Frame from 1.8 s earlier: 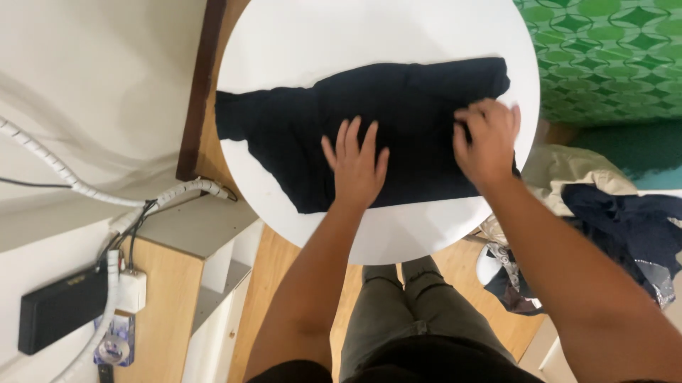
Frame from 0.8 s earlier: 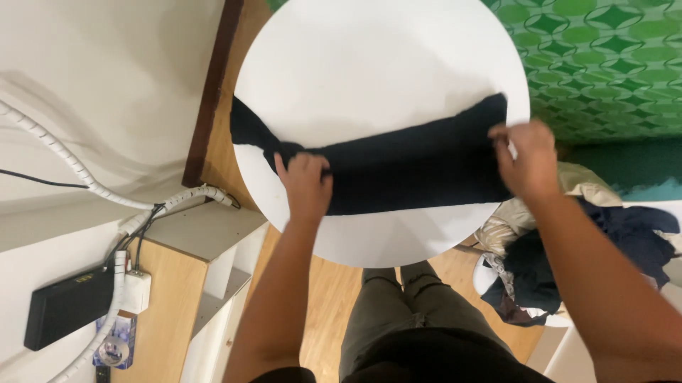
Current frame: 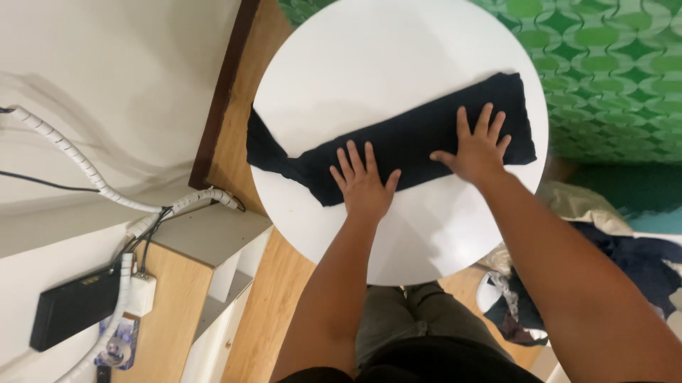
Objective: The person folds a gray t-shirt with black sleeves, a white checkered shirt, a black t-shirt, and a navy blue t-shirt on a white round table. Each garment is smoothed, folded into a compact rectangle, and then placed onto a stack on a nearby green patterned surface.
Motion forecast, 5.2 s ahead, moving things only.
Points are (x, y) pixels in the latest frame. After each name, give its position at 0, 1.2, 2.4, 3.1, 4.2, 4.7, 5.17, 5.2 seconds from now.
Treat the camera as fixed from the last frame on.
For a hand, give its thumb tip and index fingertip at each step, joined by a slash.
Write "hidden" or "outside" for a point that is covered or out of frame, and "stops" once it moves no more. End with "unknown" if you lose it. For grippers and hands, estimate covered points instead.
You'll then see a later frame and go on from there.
black t-shirt: (405, 144) (388, 134) (435, 132) (407, 166) (424, 117) (409, 131) (465, 52) (466, 37)
left hand: (399, 172)/(366, 143) (244, 180)/(236, 171) (314, 168)/(320, 165) (334, 214)/(340, 214) (398, 148)/(388, 159) (370, 120)/(408, 121) (394, 39)/(416, 34) (402, 31)/(415, 22)
right hand: (431, 156)/(463, 107) (435, 136)/(447, 107) (331, 196)/(338, 172) (370, 239)/(367, 228) (390, 191)/(406, 140) (426, 132)/(412, 137) (519, 38)/(514, 1) (527, 25)/outside

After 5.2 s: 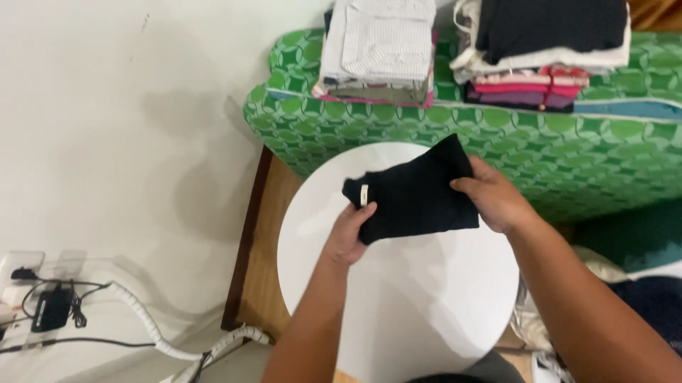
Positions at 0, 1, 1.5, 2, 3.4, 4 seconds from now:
black t-shirt: (416, 197) (371, 38) (387, 45) stops
navy blue t-shirt: (650, 301) (650, 301) (650, 301) (650, 301) (650, 301) (652, 356)
left hand: (370, 203)/(380, 188) (370, 54)/(354, 35) (384, 127)/(370, 89) (464, 274)/(472, 240) (606, 337)/(613, 314) (638, 356)/(646, 351)
right hand: (454, 184)/(444, 156) (381, 54)/(388, 31) (392, 81)/(399, 39) (473, 273)/(480, 239) (641, 362)/(645, 345) (634, 353)/(636, 334)

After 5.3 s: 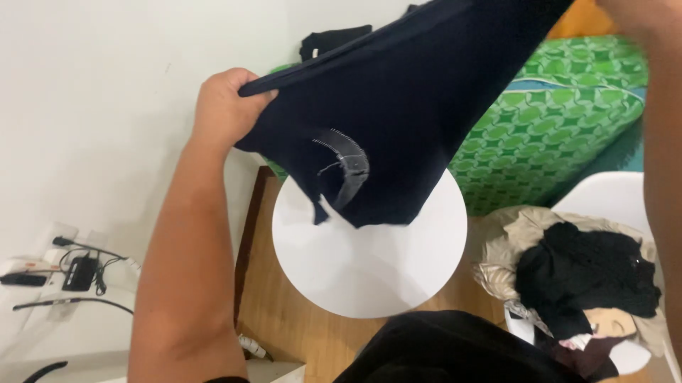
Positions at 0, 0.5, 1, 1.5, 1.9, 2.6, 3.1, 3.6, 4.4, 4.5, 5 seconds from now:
navy blue t-shirt: (389, 117) (344, 139) (349, 128) (377, 200) (389, 196) (391, 201) (383, 205) (388, 212) (380, 222) stops
left hand: (273, 91)/(266, 93) (223, 122)/(218, 130) (281, 187)/(280, 179) (473, 273)/(468, 255) (382, 229)/(376, 219) (357, 204)/(339, 179) (331, 211)/(313, 189) (356, 270)/(337, 247) (346, 210)/(330, 198) stops

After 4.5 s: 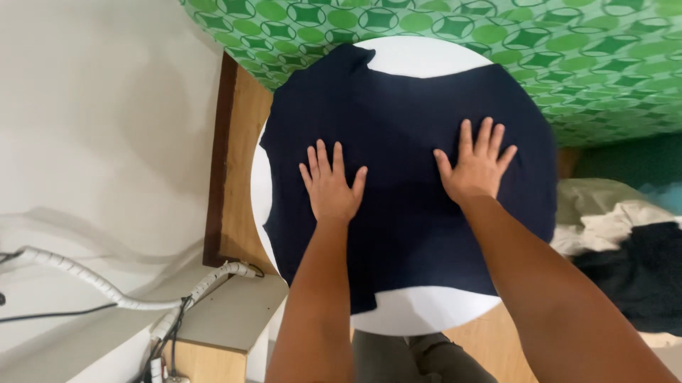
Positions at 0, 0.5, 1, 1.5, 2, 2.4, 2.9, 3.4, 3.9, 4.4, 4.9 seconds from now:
navy blue t-shirt: (405, 179) (408, 183) (406, 179) (401, 173) (399, 167) (395, 157) (398, 156) (398, 146) (392, 150) (393, 153) (396, 160)
left hand: (364, 167)/(337, 143) (363, 173)/(336, 149) (356, 165)/(329, 140) (352, 155)/(324, 126) (348, 150)/(322, 121) (348, 155)/(321, 128) (347, 144)/(319, 115) (346, 134)/(319, 104) (333, 189)/(303, 167) (339, 210)/(302, 192) (345, 216)/(306, 196)
right hand: (437, 152)/(469, 120) (438, 148)/(469, 113) (438, 146)/(469, 112) (431, 140)/(461, 107) (432, 140)/(460, 107) (435, 144)/(462, 110) (432, 126)/(461, 92) (429, 119)/(461, 82) (388, 219)/(397, 180) (409, 212)/(425, 175) (409, 217)/(426, 179)

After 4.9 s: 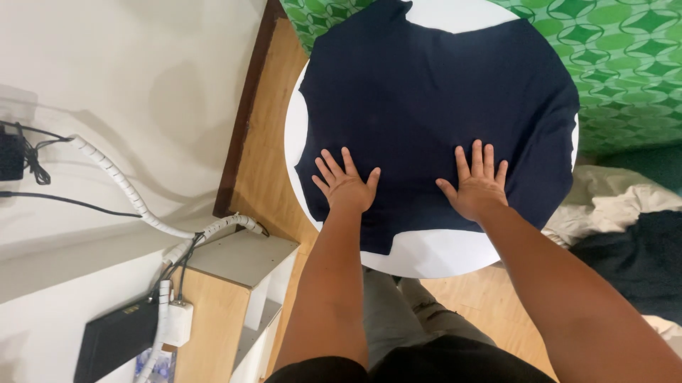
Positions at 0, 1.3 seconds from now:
left hand: (378, 169)/(342, 147) (328, 183)/(334, 175)
right hand: (438, 179)/(459, 147) (390, 243)/(392, 242)

